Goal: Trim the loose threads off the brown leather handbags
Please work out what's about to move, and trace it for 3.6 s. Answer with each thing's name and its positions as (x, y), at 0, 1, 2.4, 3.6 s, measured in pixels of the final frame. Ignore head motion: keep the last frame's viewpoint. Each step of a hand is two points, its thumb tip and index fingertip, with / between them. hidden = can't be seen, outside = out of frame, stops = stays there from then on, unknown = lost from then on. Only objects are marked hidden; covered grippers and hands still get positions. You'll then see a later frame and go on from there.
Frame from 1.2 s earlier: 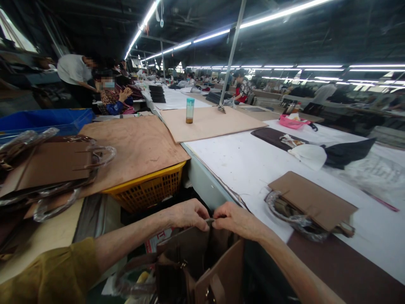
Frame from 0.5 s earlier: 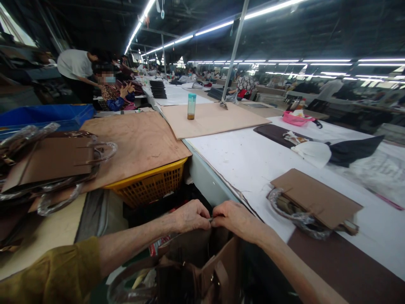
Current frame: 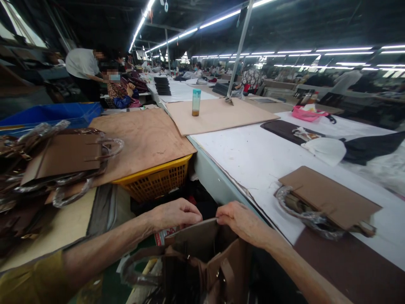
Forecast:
brown leather handbag: (206, 263) (205, 270) (202, 275) (203, 275)
left hand: (203, 224)/(203, 230) (193, 232)/(193, 242) (184, 237)/(184, 250) (182, 243)/(173, 256)
right hand: (220, 219)/(222, 229) (210, 226)/(211, 233) (198, 237)/(204, 244) (196, 238)/(198, 245)

